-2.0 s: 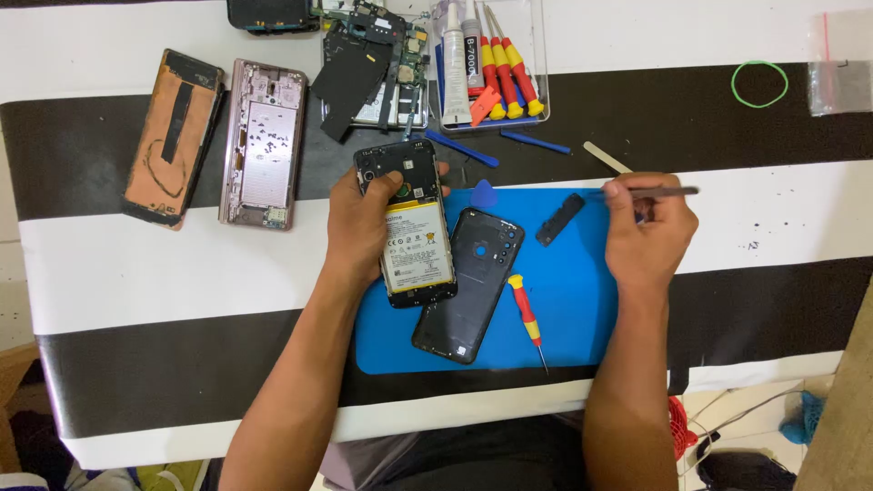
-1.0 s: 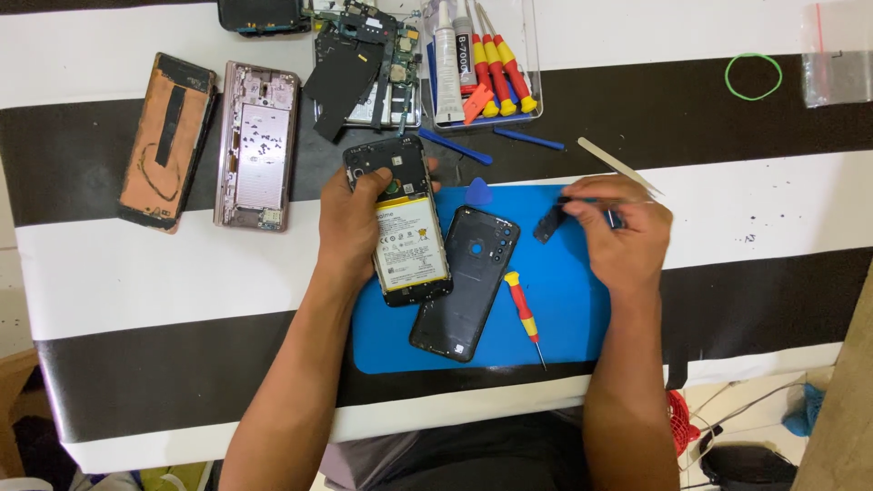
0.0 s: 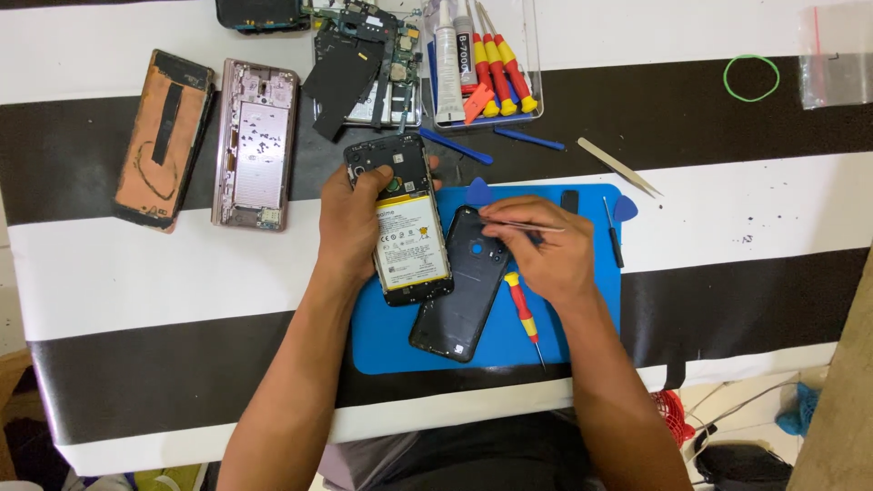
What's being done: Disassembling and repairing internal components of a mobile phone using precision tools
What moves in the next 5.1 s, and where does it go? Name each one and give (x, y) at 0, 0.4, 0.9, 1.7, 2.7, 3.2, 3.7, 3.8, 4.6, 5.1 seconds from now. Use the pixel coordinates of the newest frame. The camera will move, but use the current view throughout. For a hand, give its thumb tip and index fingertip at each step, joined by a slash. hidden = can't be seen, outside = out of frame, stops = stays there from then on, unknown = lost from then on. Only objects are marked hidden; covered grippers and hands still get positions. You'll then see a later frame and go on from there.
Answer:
metal tweezers: (522, 226) (689, 162) (602, 139) (675, 127) (557, 181) (591, 168) (556, 215) (544, 237) (546, 234) (554, 265)
thin blue plastic pry tool: (529, 139) (529, 139) (535, 148) (519, 171) stops
left hand: (407, 154)/(410, 159) (387, 172)/(418, 162) (403, 155)/(405, 157) (390, 174)/(418, 164) (397, 161)/(401, 157) (380, 162)/(387, 155) (406, 146)/(406, 146) (407, 142)/(405, 145) (407, 145)/(412, 148) (406, 144)/(413, 148)
right hand: (485, 220)/(492, 218) (649, 145)/(657, 148) (557, 138)/(567, 136) (638, 124)/(638, 132) (524, 184)/(522, 177) (554, 177)/(556, 172) (522, 227)/(525, 220) (519, 240)/(519, 232) (517, 231)/(516, 236) (514, 250)/(523, 254)

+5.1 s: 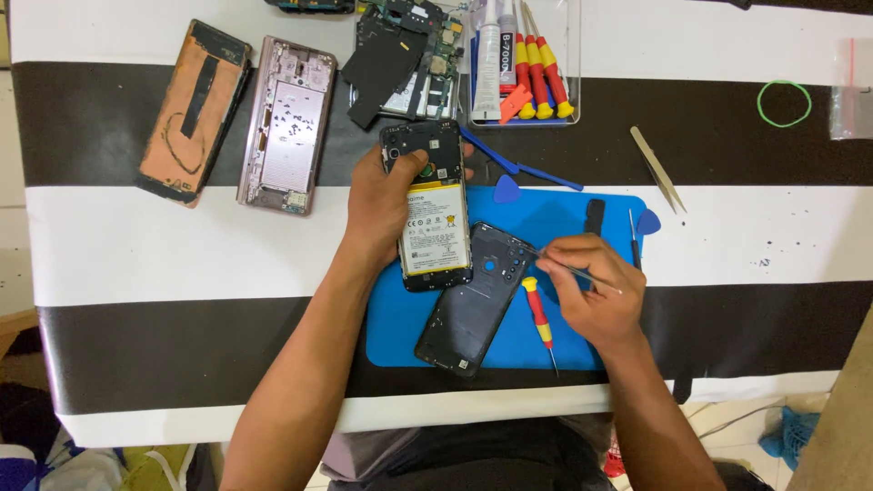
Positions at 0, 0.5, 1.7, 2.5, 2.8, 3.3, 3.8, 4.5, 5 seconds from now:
opened phone with exposed battery: (427, 206) (426, 206) (464, 246) (410, 198) (415, 200) (414, 201) (416, 200) (417, 201) (422, 207)
metal tweezers: (578, 273) (559, 278) (570, 238) (546, 275) (548, 269) (549, 291) (526, 318) (525, 314) (536, 307)
left hand: (443, 140)/(447, 145) (443, 141)/(447, 148) (479, 200)/(478, 203) (424, 129)/(425, 139) (424, 133)/(428, 138) (426, 131)/(431, 138) (424, 131)/(429, 137) (426, 131)/(427, 138) (442, 142)/(446, 151)
right hand: (539, 254)/(548, 260) (526, 253)/(534, 266) (538, 226)/(546, 232) (522, 271)/(524, 271) (521, 261)/(525, 257) (517, 277)/(530, 285) (499, 280)/(510, 309) (497, 278)/(507, 307) (513, 281)/(519, 312)

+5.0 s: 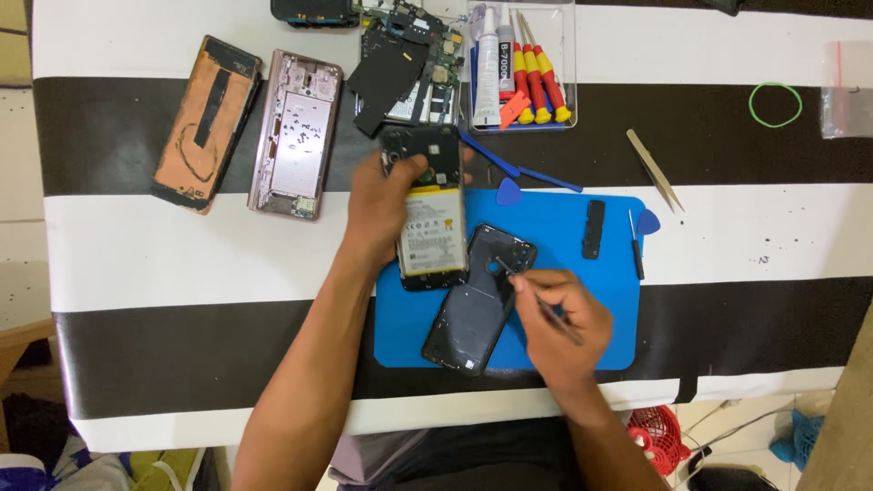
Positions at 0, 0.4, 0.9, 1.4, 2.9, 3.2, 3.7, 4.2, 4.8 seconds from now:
opened phone with exposed battery: (427, 207) (469, 241) (471, 243) (471, 243) (443, 205) (441, 205) (443, 206) (457, 228) (477, 250)
metal tweezers: (540, 303) (577, 226) (581, 216) (582, 216) (510, 369) (490, 373) (492, 369) (545, 347) (581, 225)
left hand: (446, 144)/(450, 153) (475, 197)/(475, 200) (482, 200)/(480, 206) (482, 200)/(479, 206) (431, 162)/(455, 147) (429, 159)/(455, 150) (432, 160)/(456, 147) (479, 171)/(484, 168) (486, 207)/(498, 175)
right hand: (516, 278)/(523, 309) (550, 209)/(562, 237) (558, 201)/(569, 228) (559, 198)/(569, 226) (478, 354)/(493, 360) (461, 361)/(476, 351) (462, 357)/(475, 350) (514, 331)/(516, 339) (556, 209)/(565, 227)

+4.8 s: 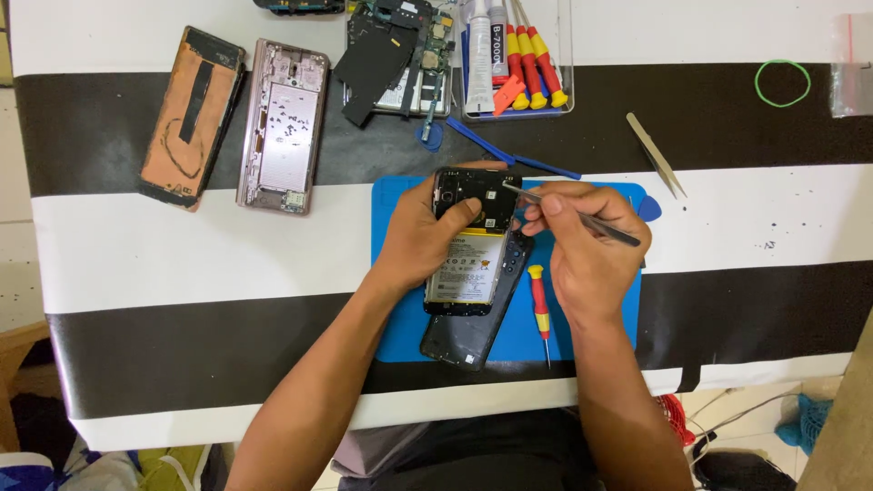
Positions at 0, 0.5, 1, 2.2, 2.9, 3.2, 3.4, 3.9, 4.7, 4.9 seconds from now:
opened phone with exposed battery: (471, 243) (471, 243) (472, 245) (472, 249) (441, 233) (433, 231) (433, 232) (443, 232) (435, 232) (414, 229)
metal tweezers: (573, 215) (572, 209) (570, 206) (553, 218) (611, 202) (568, 219) (564, 237) stops
red and yellow precision screwdriver: (542, 311) (542, 311) (542, 311) (542, 311) (542, 311) (542, 311) (542, 311) (583, 244) (544, 112) (512, 124)
left hand: (479, 199)/(491, 165) (480, 199)/(494, 168) (479, 200)/(494, 171) (496, 190)/(494, 170) (455, 162)/(457, 141) (448, 158)/(447, 140) (433, 158)/(435, 150) (447, 165)/(452, 151) (442, 160)/(451, 146) (425, 159)/(433, 150)
right hand: (550, 198)/(561, 217) (552, 195)/(560, 213) (552, 194)/(560, 214) (542, 197)/(554, 213) (590, 198)/(608, 207) (572, 230)/(602, 224) (529, 321)/(550, 299) (576, 262)/(613, 177) (524, 123)/(637, 85) (494, 132)/(597, 97)

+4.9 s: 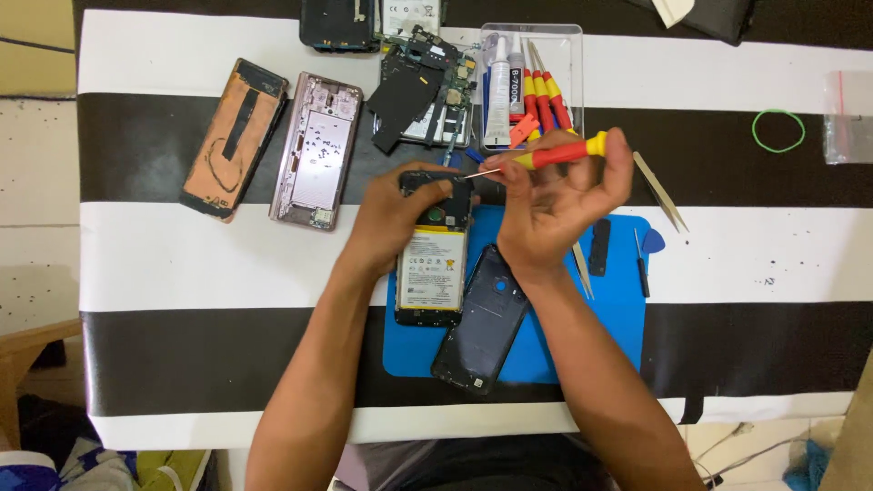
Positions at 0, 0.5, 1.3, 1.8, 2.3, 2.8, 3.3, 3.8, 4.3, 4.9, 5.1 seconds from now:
red and yellow precision screwdriver: (539, 158) (525, 165) (525, 164) (525, 162) (509, 167) (492, 179) (503, 174) (484, 181) (500, 170) (497, 169) (511, 161)
right hand: (515, 164)/(610, 138) (504, 171)/(595, 150) (500, 165)/(585, 146) (504, 166)/(587, 142) (494, 168)/(562, 135) (467, 185)/(501, 162) (490, 176)/(522, 147) (462, 185)/(477, 168) (483, 176)/(528, 151) (494, 182)/(512, 144) (501, 177)/(555, 144)

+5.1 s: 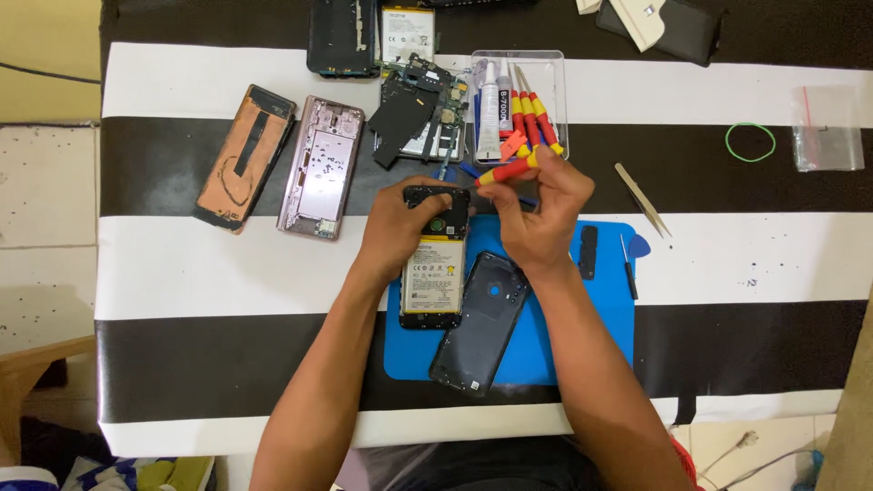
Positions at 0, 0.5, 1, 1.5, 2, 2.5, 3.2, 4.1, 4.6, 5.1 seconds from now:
opened phone with exposed battery: (435, 258) (436, 260) (436, 259) (437, 260) (438, 261) (437, 262) (436, 265) (427, 250) (425, 240) (434, 225)
red and yellow precision screwdriver: (502, 172) (491, 186) (493, 187) (511, 176) (493, 188) (484, 188) (482, 194) (550, 175) (492, 283) (542, 254)
left hand: (451, 200)/(456, 192) (458, 202)/(457, 190) (458, 201)/(459, 189) (456, 200)/(461, 192) (460, 201)/(461, 194) (458, 201)/(457, 193) (455, 204)/(456, 195) (447, 187)/(456, 176) (417, 172)/(436, 172) (432, 204)/(442, 159)
right hand: (494, 187)/(542, 156) (484, 194)/(509, 171) (477, 193)/(520, 172) (501, 188)/(550, 158) (480, 196)/(493, 174) (460, 192)/(489, 166) (461, 195)/(469, 201) (523, 179)/(615, 145) (470, 291)/(495, 239) (526, 258)/(561, 205)

